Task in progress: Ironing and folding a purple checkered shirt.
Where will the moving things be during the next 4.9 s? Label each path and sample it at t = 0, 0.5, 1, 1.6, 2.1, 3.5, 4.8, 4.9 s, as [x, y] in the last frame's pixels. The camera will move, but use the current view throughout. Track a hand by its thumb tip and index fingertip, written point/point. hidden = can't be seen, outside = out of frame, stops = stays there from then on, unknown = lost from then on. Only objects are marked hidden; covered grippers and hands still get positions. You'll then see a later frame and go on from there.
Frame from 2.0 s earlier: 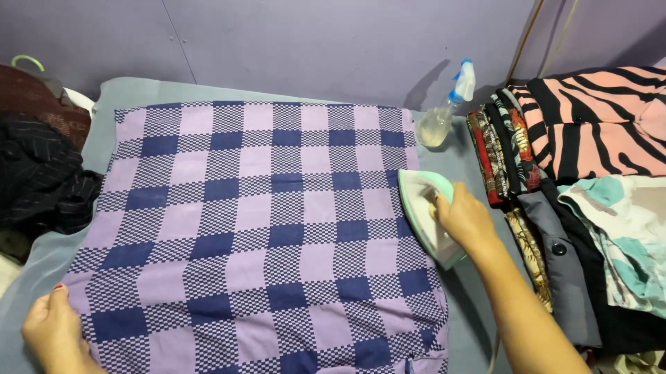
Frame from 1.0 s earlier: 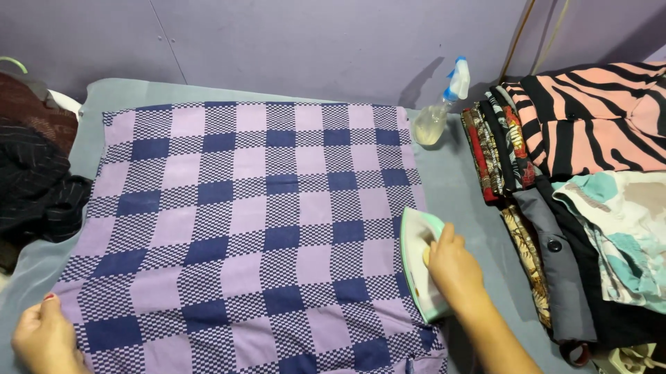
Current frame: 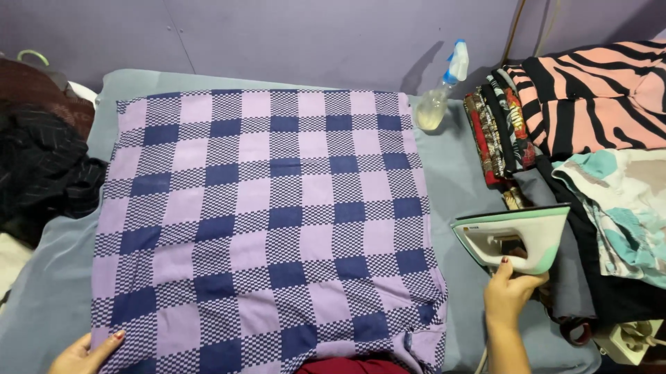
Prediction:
purple checkered shirt: [265, 223] [264, 224] [263, 109] [274, 191] [267, 195] [276, 212] [279, 192] [279, 192]
white and mint green iron: [515, 239] [509, 244] [509, 244] [509, 244] [509, 244] [509, 244] [512, 249] [493, 278]
left hand: [119, 335]/[124, 328] [83, 349]/[89, 330] outside [141, 268]/[144, 264] [74, 274]/[82, 270] [130, 324]/[110, 334] [410, 287]/[414, 247] [413, 248]/[412, 224]
right hand: [506, 261]/[535, 262] [431, 306]/[427, 299] [449, 179]/[431, 178] [446, 213]/[422, 209] [476, 247]/[472, 231] [455, 290]/[469, 287] [534, 261]/[547, 243] [506, 288]/[521, 267]

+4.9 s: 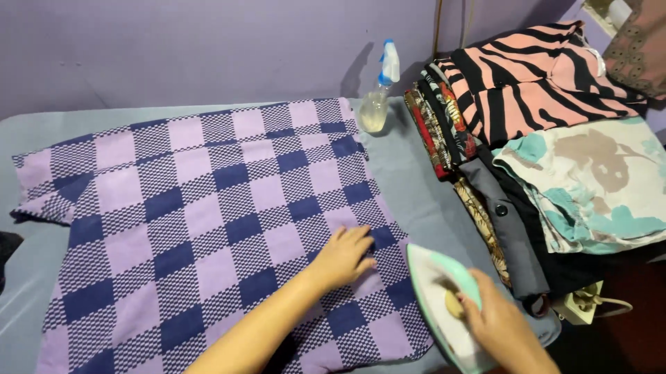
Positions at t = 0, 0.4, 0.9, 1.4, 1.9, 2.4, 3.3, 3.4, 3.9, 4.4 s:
purple checkered shirt: [224, 239] [224, 239] [224, 239] [209, 218] [213, 226] [213, 226] [213, 226] [213, 226] [236, 248] [243, 237]
white and mint green iron: [450, 306] [405, 251] [395, 228] [414, 261] [381, 186] [380, 237] [294, 218] [278, 208] [252, 219] [187, 218]
left hand: [374, 265]/[371, 240] [347, 194]/[341, 172] [345, 191]/[338, 169] [348, 163]/[350, 161] [345, 180]/[338, 159] [309, 222]/[284, 196] [72, 287]/[28, 298] [71, 285]/[42, 293] [71, 254]/[75, 273] [80, 236]/[91, 238]
right hand: [467, 294]/[478, 270] [412, 249]/[426, 235] [402, 224]/[416, 215] [419, 271]/[437, 250] [382, 184]/[397, 178] [394, 236]/[406, 220] [301, 199]/[316, 188] [281, 187]/[298, 177] [281, 201]/[296, 187] [203, 202]/[221, 188]

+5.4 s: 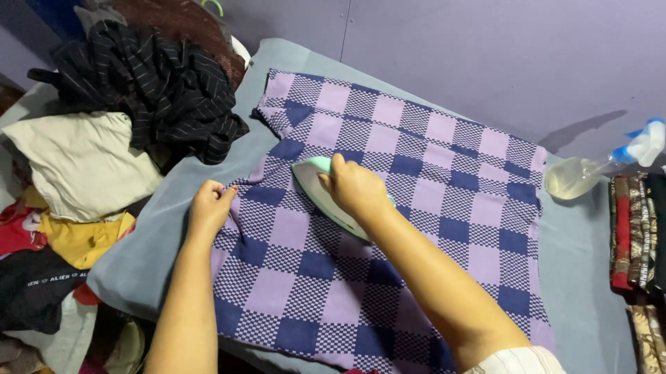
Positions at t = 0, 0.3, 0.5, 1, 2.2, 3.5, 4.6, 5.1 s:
purple checkered shirt: [387, 229] [378, 232] [383, 231] [388, 231] [396, 241] [372, 236] [361, 235] [382, 254]
white and mint green iron: [333, 195] [406, 268] [420, 286] [276, 252] [288, 360] outside outside outside
left hand: [236, 187]/[226, 194] [228, 200]/[218, 208] [239, 242]/[224, 241] [215, 223]/[205, 225] [210, 300]/[197, 290] [155, 286]/[162, 292] [147, 286]/[155, 280] [183, 228]/[192, 233]
right hand: [320, 176]/[340, 170] [412, 255]/[433, 248] [426, 275]/[443, 265] [265, 223]/[282, 213] [288, 274]/[308, 258] [437, 327]/[461, 322] outside outside/[526, 366]

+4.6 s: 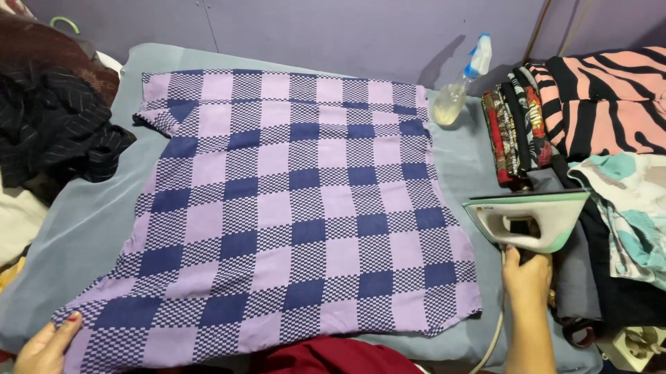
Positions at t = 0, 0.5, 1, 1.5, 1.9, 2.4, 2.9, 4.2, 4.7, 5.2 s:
purple checkered shirt: [291, 208] [291, 208] [287, 168] [292, 177] [293, 179] [288, 179] [288, 179] [288, 179] [288, 179] [301, 166]
white and mint green iron: [528, 219] [530, 217] [530, 217] [530, 217] [530, 217] [527, 216] [463, 258] [341, 256] [143, 259] [246, 236]
left hand: [77, 321]/[87, 313] [85, 242]/[97, 245] [37, 183]/[50, 186] [149, 236]/[108, 231] [256, 285]/[252, 276] [376, 315]/[373, 277] [395, 317]/[394, 280] [133, 255]/[88, 264] [119, 242]/[96, 248] [190, 151]/[181, 146]
right hand: [511, 247]/[536, 246] [445, 272]/[445, 266] [501, 202]/[497, 201] [460, 240]/[477, 230] [403, 289]/[399, 283] [515, 248]/[545, 245] [474, 242]/[488, 224] [376, 246]/[371, 225] [206, 257]/[214, 237] [303, 253]/[304, 225]

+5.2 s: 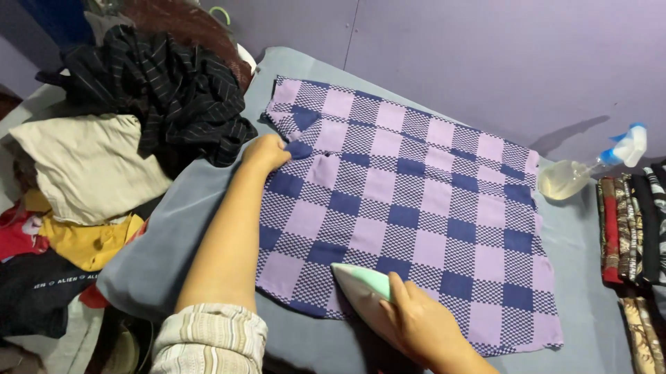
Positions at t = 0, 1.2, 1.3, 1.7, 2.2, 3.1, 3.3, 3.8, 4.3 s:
purple checkered shirt: [401, 213] [395, 202] [399, 203] [396, 204] [401, 201] [390, 194] stops
white and mint green iron: [375, 301] [310, 222] [310, 220] [310, 219] [313, 194] [296, 166] [308, 181] [303, 173] [275, 172]
left hand: [287, 156]/[280, 149] [279, 127]/[267, 106] [285, 148]/[270, 140] [289, 144]/[279, 143] [291, 150]/[283, 131] [240, 196]/[228, 200] [234, 200]/[223, 207] [189, 205]/[165, 200] [187, 175]/[172, 179]
right hand: [381, 307]/[389, 277] [314, 218]/[328, 205] [314, 219]/[328, 205] [315, 219]/[328, 208] [314, 180]/[329, 174] [292, 145]/[308, 139] [305, 161]/[321, 154] [299, 159]/[313, 149] [270, 158]/[281, 144]

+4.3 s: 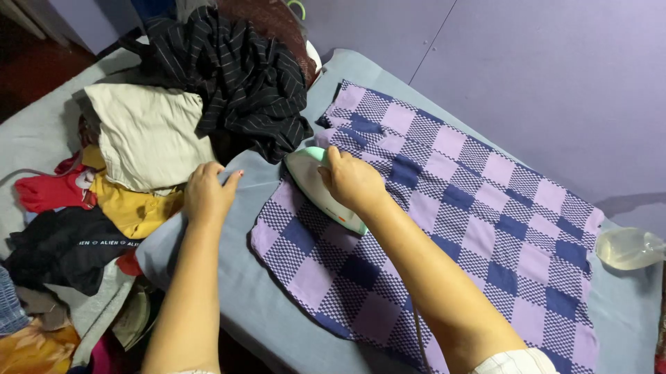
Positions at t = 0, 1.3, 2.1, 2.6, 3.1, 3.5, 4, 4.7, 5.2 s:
purple checkered shirt: [435, 234] [431, 235] [433, 241] [429, 241] [429, 249] [412, 249] [425, 252] [427, 276] [412, 303]
white and mint green iron: [326, 189] [319, 235] [330, 200] [319, 280] [508, 372] outside outside outside outside
left hand: [234, 170]/[219, 172] [255, 230]/[244, 235] [248, 230]/[241, 230] [245, 228]/[239, 228] [238, 227]/[228, 231] [243, 242]/[215, 246] [237, 236]/[239, 225] [174, 265]/[180, 258] [145, 299]/[159, 285]
right hand: [321, 171]/[335, 159] [318, 222]/[332, 208] [328, 174]/[344, 171] [314, 275]/[330, 263] [508, 353]/[523, 345] outside outside outside outside

